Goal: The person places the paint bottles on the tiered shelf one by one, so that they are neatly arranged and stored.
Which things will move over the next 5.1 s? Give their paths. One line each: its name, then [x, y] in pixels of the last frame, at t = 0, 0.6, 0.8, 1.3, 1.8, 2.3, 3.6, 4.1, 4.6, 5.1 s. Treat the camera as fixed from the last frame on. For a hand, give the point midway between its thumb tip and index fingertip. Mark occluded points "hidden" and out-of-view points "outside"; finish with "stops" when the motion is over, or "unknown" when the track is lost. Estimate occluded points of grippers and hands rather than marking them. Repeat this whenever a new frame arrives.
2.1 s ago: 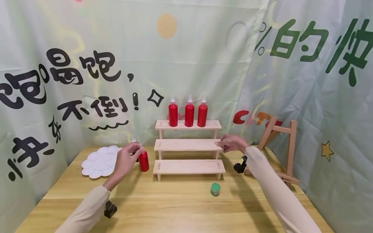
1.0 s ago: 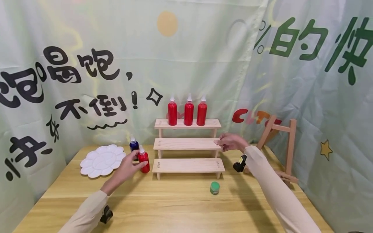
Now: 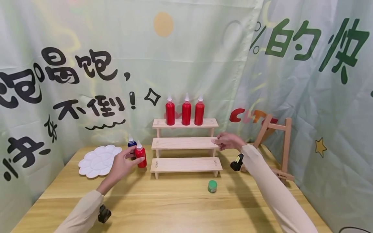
red paint bottle: [141, 156] [143, 143] [142, 140] [147, 136] [162, 135] [176, 134] [197, 134] stops
left hand: [142, 153] [146, 139] [145, 134] [151, 130] [166, 129] [179, 127] [201, 129] [201, 130] [201, 130] [192, 133]

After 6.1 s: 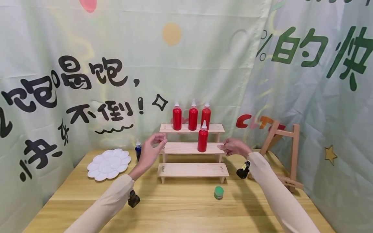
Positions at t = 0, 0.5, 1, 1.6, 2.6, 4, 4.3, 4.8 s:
dark blue paint bottle: [139, 151] [139, 151] [139, 151] [139, 151] [145, 157] [157, 136] [167, 136] [178, 137]
left hand: [169, 139] [154, 139] [145, 140] [141, 143] [147, 154] [159, 130] [170, 130] [182, 132]

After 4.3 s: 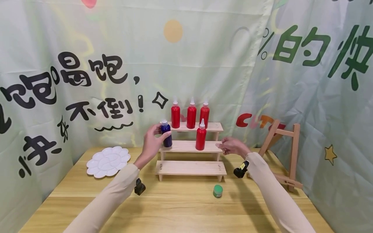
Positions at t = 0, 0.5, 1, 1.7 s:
dark blue paint bottle: [166, 134] [177, 136] [183, 135] [184, 136]
left hand: [169, 128] [182, 130] [187, 131] [188, 130]

